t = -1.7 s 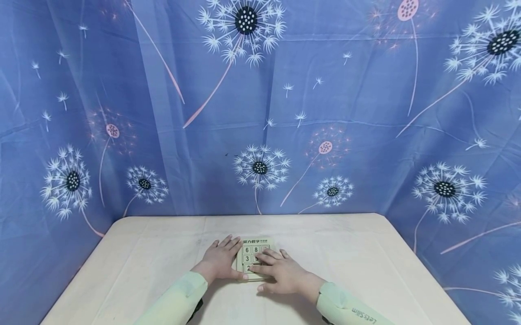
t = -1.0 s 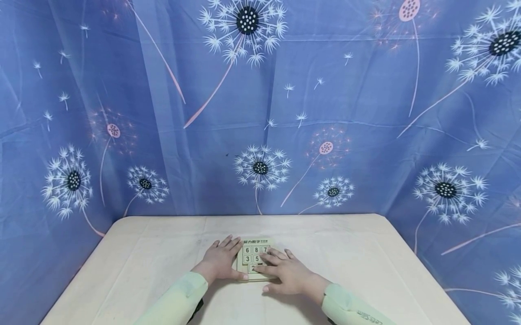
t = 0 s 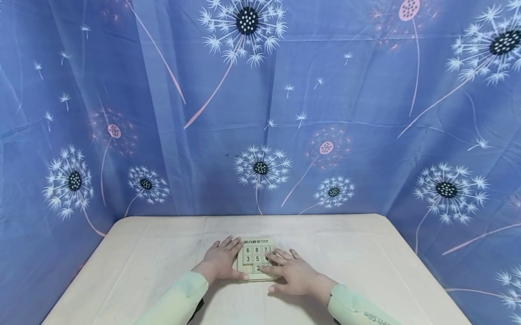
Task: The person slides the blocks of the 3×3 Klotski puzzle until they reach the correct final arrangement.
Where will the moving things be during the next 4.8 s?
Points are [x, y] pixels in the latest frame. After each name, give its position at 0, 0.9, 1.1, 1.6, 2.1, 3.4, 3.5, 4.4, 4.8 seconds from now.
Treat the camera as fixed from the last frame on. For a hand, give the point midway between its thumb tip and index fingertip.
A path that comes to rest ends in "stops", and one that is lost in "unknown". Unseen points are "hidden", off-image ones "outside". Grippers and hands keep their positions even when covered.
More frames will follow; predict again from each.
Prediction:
right hand: [266, 279] [260, 268] [259, 267] stops

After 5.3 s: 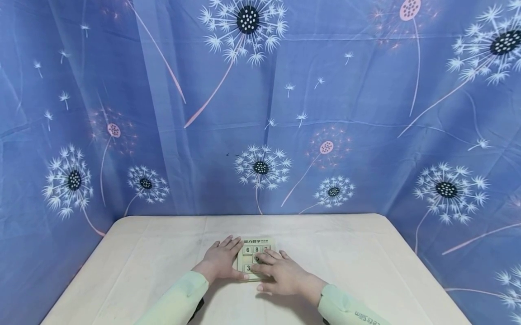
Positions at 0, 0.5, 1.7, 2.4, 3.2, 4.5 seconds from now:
right hand: [256, 277] [255, 264] [253, 258] [253, 261] [254, 265] [254, 268]

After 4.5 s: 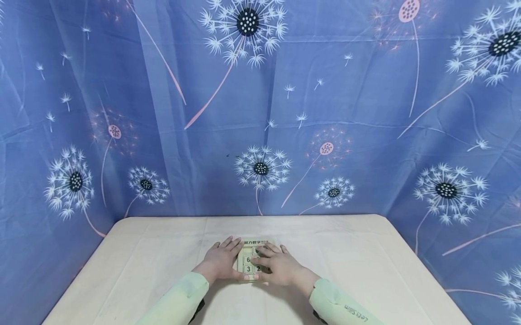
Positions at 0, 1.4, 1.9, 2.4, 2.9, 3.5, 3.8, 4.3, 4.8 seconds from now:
right hand: [255, 269] [262, 260] [262, 259] [261, 259] stops

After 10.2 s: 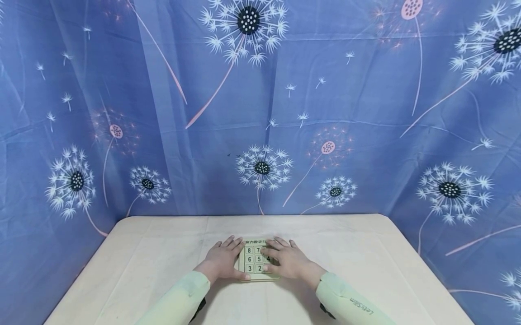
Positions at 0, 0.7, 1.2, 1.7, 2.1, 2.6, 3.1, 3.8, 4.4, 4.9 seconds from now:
right hand: [264, 259] [268, 260] [272, 265] [275, 269] stops

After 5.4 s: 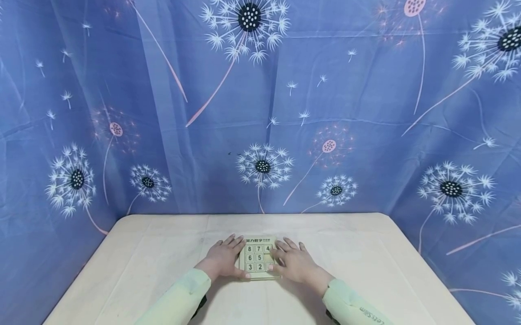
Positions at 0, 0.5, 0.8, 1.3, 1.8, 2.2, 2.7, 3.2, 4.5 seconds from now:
right hand: [272, 258] [273, 262] [275, 270] [276, 277] [275, 280] [275, 279] [275, 277] [275, 275] unknown

